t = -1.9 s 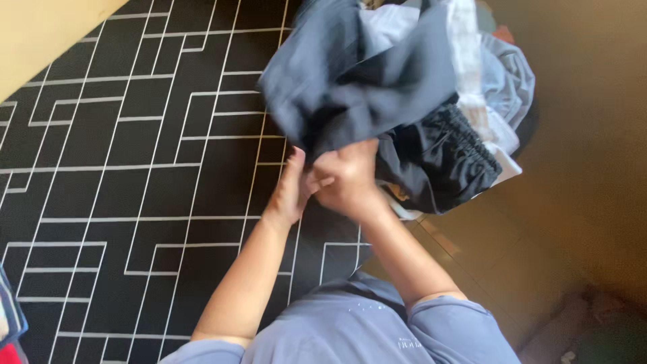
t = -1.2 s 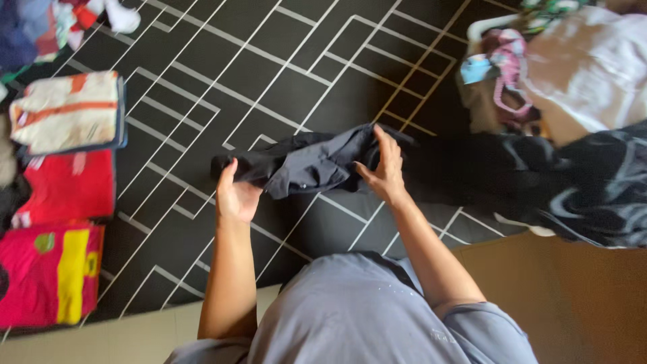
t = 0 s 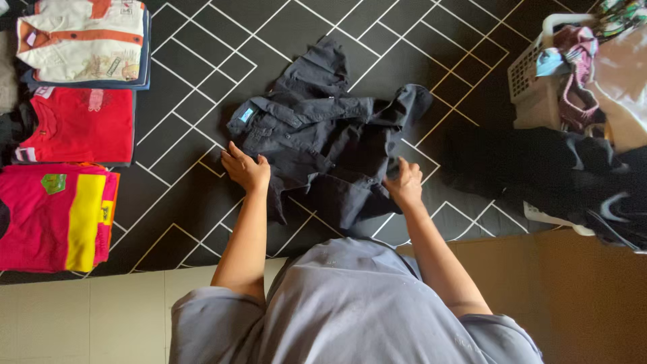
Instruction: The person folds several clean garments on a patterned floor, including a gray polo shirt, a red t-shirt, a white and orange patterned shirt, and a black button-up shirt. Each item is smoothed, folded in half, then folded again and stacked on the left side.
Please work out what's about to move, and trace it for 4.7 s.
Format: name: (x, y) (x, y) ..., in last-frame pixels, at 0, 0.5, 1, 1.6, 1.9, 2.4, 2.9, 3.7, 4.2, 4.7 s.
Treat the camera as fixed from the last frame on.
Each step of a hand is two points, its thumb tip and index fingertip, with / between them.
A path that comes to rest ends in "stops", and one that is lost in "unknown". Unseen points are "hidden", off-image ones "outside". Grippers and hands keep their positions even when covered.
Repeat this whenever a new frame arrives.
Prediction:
black button-up shirt: (323, 147) (323, 158) (318, 170) (308, 152) (308, 149) (309, 151) (312, 159) (301, 144) (313, 124) (302, 137)
left hand: (260, 155)/(228, 141) (240, 189)/(224, 174) (258, 151)/(248, 134) (264, 163)/(257, 146) (268, 199)/(265, 180) (258, 198)/(265, 195) (245, 165)/(255, 160) (246, 98)/(240, 84) (324, 79)/(330, 61) (343, 155)/(352, 145)
right hand: (390, 177)/(400, 157) (435, 163)/(437, 151) (391, 135)/(403, 125) (382, 134)/(383, 120) (359, 193)/(363, 183) (351, 195)/(349, 174) (406, 154)/(410, 145) (413, 78)/(418, 67) (400, 62)/(403, 51) (390, 173)/(389, 163)

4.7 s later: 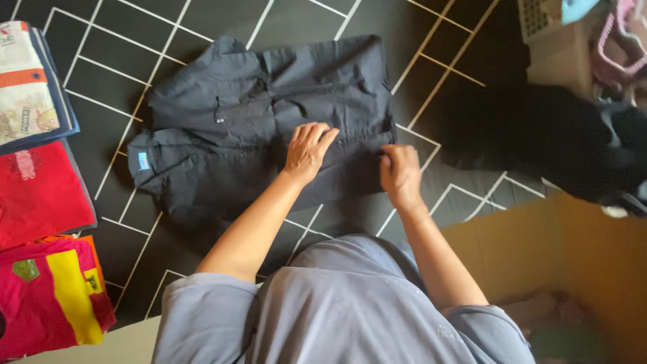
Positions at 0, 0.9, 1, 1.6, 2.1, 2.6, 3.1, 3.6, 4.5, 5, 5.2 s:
left hand: (326, 144)/(336, 131) (335, 127)/(333, 125) (337, 130)/(335, 128) (339, 141)/(342, 140) (336, 128)/(334, 128) (339, 133)/(340, 132) (340, 139)/(344, 137) (338, 143)/(340, 139) stops
right hand: (387, 159)/(384, 148) (340, 153)/(341, 148) (340, 153)/(341, 148) (347, 148)/(351, 137) (350, 150)/(354, 141) (349, 147)/(354, 142) (352, 146)/(357, 125) (350, 146)/(352, 142) (348, 149)/(352, 146) (353, 161)/(347, 149) (386, 150)/(383, 144)

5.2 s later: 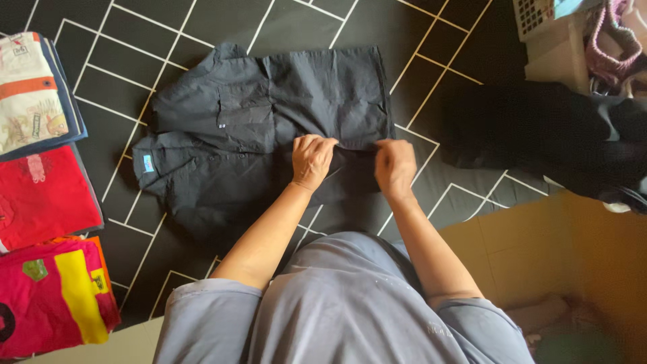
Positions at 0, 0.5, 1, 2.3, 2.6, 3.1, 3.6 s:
black button-up shirt: (269, 136) (256, 145) (270, 148) (276, 139) stops
left hand: (333, 146)/(336, 141) (300, 186)/(287, 157) (296, 192)/(290, 164) (284, 142)/(288, 141) (286, 139)/(285, 138) (289, 143)/(284, 141) (287, 144)/(286, 146)
right hand: (380, 147)/(377, 141) (376, 150)/(386, 151) (332, 152)/(345, 125) (293, 153)/(293, 151) (298, 154)/(298, 153) (292, 155)/(292, 148) (291, 155)/(292, 154)

